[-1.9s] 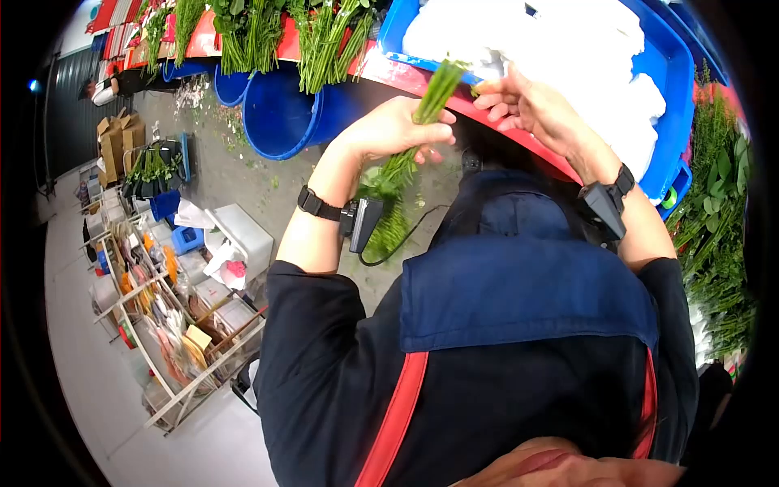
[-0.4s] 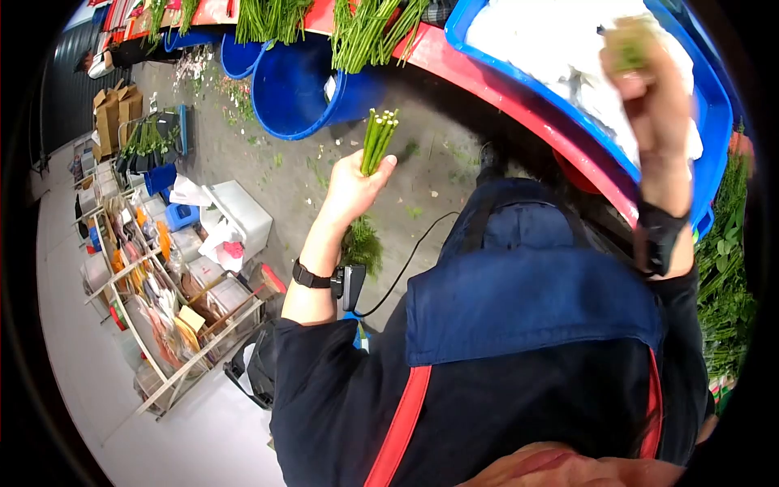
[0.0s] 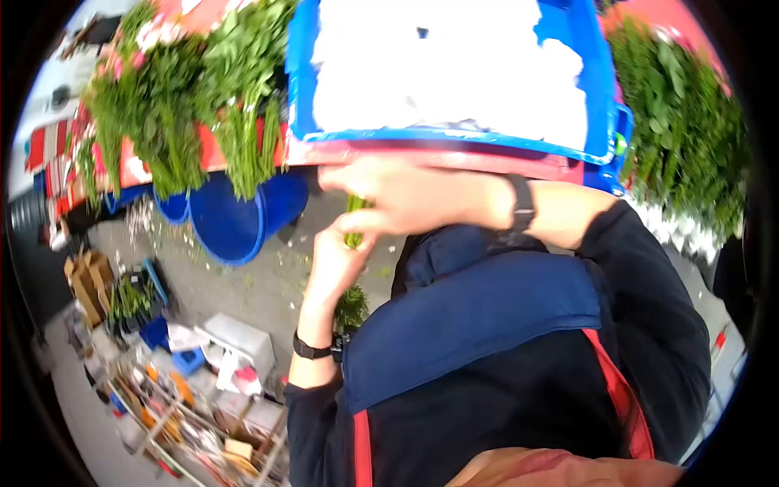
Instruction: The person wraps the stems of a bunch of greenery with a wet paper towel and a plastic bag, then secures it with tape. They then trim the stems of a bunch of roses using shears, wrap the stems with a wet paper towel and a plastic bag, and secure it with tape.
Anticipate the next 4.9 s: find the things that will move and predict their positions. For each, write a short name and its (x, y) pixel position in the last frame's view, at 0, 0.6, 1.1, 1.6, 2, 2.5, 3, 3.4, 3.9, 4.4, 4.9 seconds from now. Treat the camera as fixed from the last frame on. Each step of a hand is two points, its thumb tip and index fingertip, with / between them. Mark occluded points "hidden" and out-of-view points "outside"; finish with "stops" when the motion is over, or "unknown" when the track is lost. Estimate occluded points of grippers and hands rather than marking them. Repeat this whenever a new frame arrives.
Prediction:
bunch of pale roses and feathery greenery: (352, 292) (440, 227) (484, 190) (481, 203) (470, 206) (404, 196) (379, 187) (430, 189) (378, 196) (358, 225) (363, 227)
wet white paper towel: hidden (563, 118) (598, 91) (528, 95) (490, 94) (421, 74) (401, 68) (465, 91) (409, 81) (406, 67) (421, 90)
small clear plastic bag: hidden hidden hidden hidden hidden hidden (493, 89) (462, 106) (415, 100) (403, 94) (420, 106)
left hand: (376, 227)/(366, 232) (482, 167)/(463, 182) (534, 129)/(519, 142) (535, 124)/(528, 119) (485, 101)/(495, 119) (412, 80)/(425, 99) (386, 76)/(401, 90) (454, 97)/(459, 118) (411, 86)/(394, 88) (391, 134)/(397, 119) (406, 157)/(396, 114)
right hand: (348, 226)/(326, 185) (566, 137)/(568, 132) (618, 77)/(600, 61) (528, 100)/(518, 72) (491, 104)/(470, 89) (459, 55)/(450, 48) (506, 89)/(508, 85) (463, 116)/(458, 106) (443, 155)/(451, 147) (357, 177)/(356, 172) (428, 139)/(425, 134)

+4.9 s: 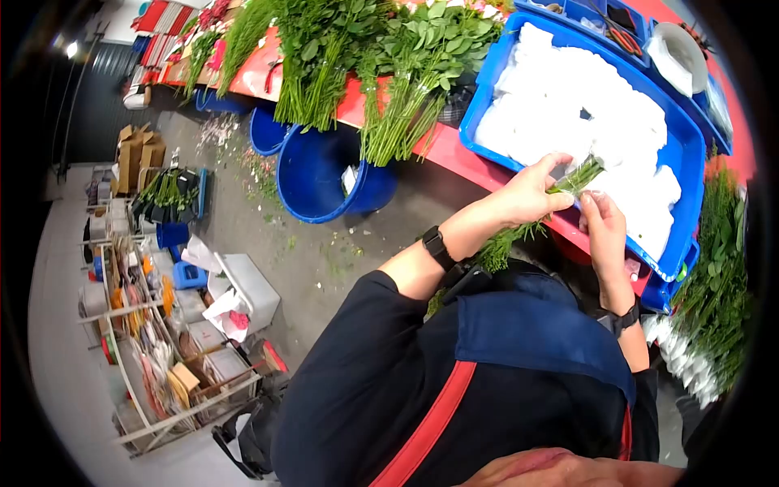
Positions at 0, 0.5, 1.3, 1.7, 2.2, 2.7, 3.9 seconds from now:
bunch of pale roses and feathery greenery: (505, 240) (569, 293) (614, 343) (565, 314) (495, 287) (466, 286) hidden
wet white paper towel: (599, 162) (654, 266) (677, 361) (680, 349) (644, 324) (635, 277) hidden
small clear plastic bag: (589, 173) (647, 268) (672, 361) (676, 349) (640, 323) (625, 276) hidden
left hand: (571, 203)/(570, 168) (633, 285)/(621, 274) (652, 370)/(646, 362) (647, 356)/(644, 342) (612, 327)/(605, 317) (596, 316)/(582, 312) (687, 354)/(703, 355)
right hand: (581, 199)/(577, 194) (650, 306)/(648, 302) (661, 337)/(670, 328) (647, 326)/(644, 324) (663, 305)/(649, 303) (609, 270)/(610, 266) unknown

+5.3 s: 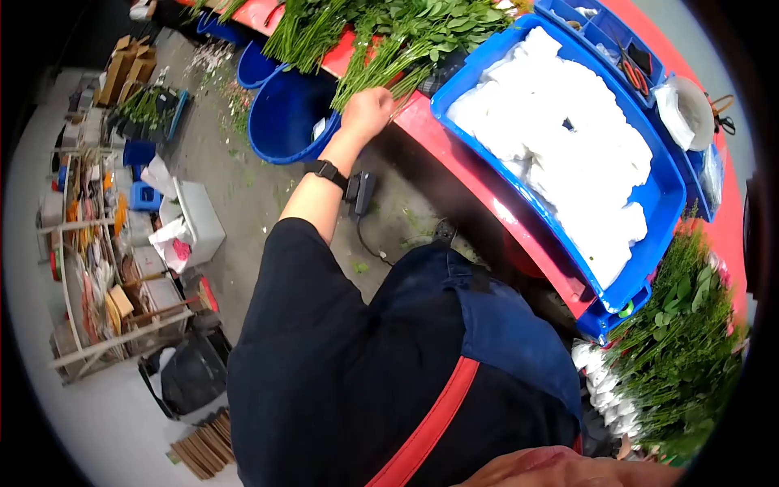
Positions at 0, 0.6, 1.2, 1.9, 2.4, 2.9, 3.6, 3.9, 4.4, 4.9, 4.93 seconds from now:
bunch of pink roses and feathery greenery: (408, 51) (430, 32) (506, 7) (466, 243) (546, 279) (571, 271) (555, 255) (548, 254) (550, 254) (559, 265) (560, 264)
wet white paper towel: hidden hidden hidden hidden (608, 265) (627, 251) (598, 230) (591, 227) (628, 231) (613, 216) (612, 214)
left hand: (391, 100)/(389, 98) (408, 49)/(400, 42) (518, 22)/(516, 29) (517, 274)/(500, 254) (579, 257)/(566, 259) (611, 253)/(601, 247) (591, 219)/(587, 214) (583, 207)/(577, 205) (595, 230)/(584, 226) (605, 222)/(595, 231) (601, 216)/(593, 231)
right hand: (643, 423)/(647, 428) (576, 422)/(586, 427) (518, 197)/(549, 146) (538, 272)/(543, 262) (612, 269)/(613, 268) (654, 245)/(644, 231) (608, 237)/(611, 219) (589, 240)/(595, 221) (647, 226)/(646, 214) (606, 223)/(606, 197) (607, 223)/(604, 197)

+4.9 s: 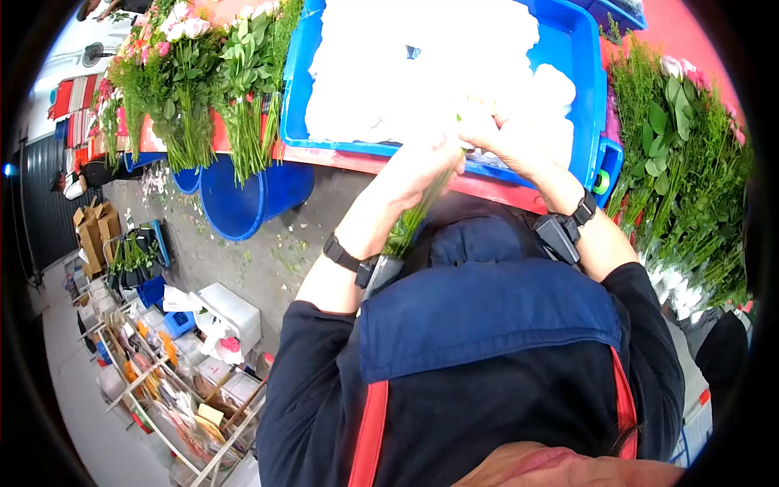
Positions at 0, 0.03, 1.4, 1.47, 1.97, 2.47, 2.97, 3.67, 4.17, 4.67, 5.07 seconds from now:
bunch of pink roses and feathery greenery: (408, 225) (409, 223) (354, 192) (351, 193) (293, 225) (348, 201) (358, 193) (336, 187) (359, 204) (271, 228) (313, 226)
wet white paper towel: (472, 116) (469, 116) (398, 93) (397, 93) (410, 95) (416, 118) (405, 102) (381, 87) (433, 115) (395, 118) (358, 108)
small clear plastic bag: hidden hidden hidden hidden hidden hidden hidden (470, 99) (449, 128) (391, 133) (350, 139)
left hand: (463, 131)/(466, 145) (455, 128)/(464, 146) (389, 107)/(396, 124) (388, 109)/(395, 125) (421, 118)/(426, 125) (408, 120)/(417, 130) (399, 111)/(409, 119) (370, 95)/(382, 105) (415, 121)/(421, 133) (401, 144)/(393, 143) (345, 109)/(359, 106)
right hand: (459, 134)/(454, 102) (458, 134)/(451, 104) (451, 82)/(452, 78) (446, 87)/(446, 80) (423, 104)/(419, 94) (532, 228)/(532, 205) (385, 102)/(376, 112) (482, 96)/(482, 91) (444, 121)/(446, 117) (402, 138)/(402, 133) (329, 194)/(331, 183)

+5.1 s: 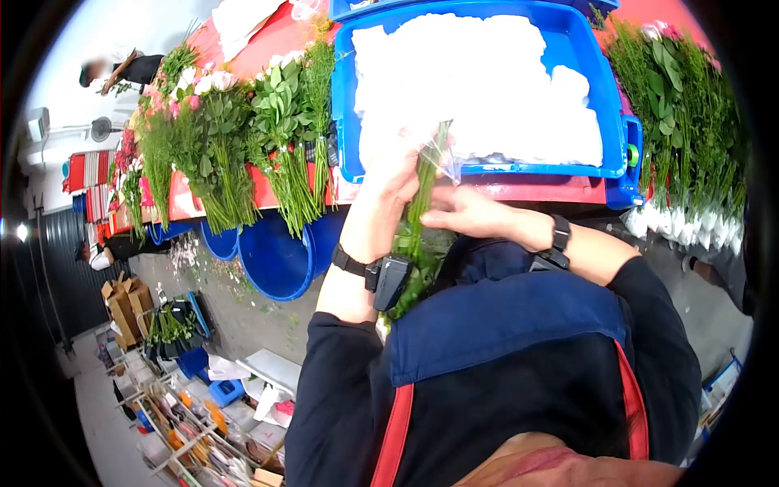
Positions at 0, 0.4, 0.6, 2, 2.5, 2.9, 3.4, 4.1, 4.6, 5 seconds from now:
bunch of pink roses and feathery greenery: (416, 243) (411, 249) (429, 251) (592, 282) (526, 281) (543, 301) (531, 285) hidden hidden hidden
wet white paper towel: (443, 122) (451, 122) (484, 134) (674, 251) (634, 212) (646, 247) (642, 220) (746, 263) hidden hidden
small clear plastic bag: (441, 152) (451, 152) (476, 154) (669, 255) (641, 223) (642, 256) (646, 227) hidden hidden hidden
left hand: (433, 123)/(441, 121) (443, 170)/(446, 168) (473, 179)/(474, 172) (657, 274)/(643, 269) (606, 237)/(596, 232) (618, 274)/(608, 272) (612, 243)/(602, 237) (733, 274)/(743, 271) (596, 248)/(602, 229) (359, 204)/(357, 201)
right hand: (425, 210)/(419, 203) (433, 213)/(431, 206) (488, 171)/(478, 169) (650, 225)/(653, 213) (641, 253)/(639, 263) (634, 238)/(622, 226) (643, 254)/(633, 255) (747, 250)/(747, 248) (737, 226)/(748, 217) unknown

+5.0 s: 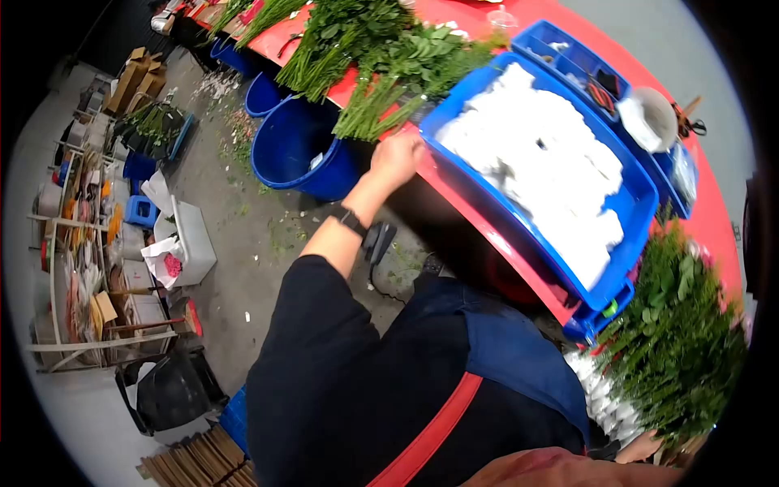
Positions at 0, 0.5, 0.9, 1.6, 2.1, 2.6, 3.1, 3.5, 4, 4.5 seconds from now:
leafy rose bunch with uneven stems: (402, 79) (383, 58) (379, 38) (459, 146) (521, 250) (543, 231) (535, 248) (554, 220) (430, 153) (322, 186)
orange-handled shears: (600, 96) (600, 96) (600, 96) (600, 96) (600, 96) (600, 96) (600, 96) (600, 96) (594, 87) (580, 78)
left hand: (423, 148)/(421, 147) (383, 80)/(377, 76) (402, 52)/(406, 48) (467, 226)/(481, 204) (535, 261)/(516, 261) (555, 237)/(538, 237) (555, 274)/(547, 254) (541, 243)/(529, 234) (462, 149)/(443, 157) (393, 154)/(379, 166)
right hand: (658, 429)/(663, 435) (598, 269)/(607, 249) (419, 159)/(436, 129) (473, 233)/(486, 239) (580, 244)/(579, 245) (611, 248)/(610, 248) (555, 225)/(556, 203) (554, 210)/(550, 206) (591, 84)/(603, 89) (568, 91)/(576, 95)

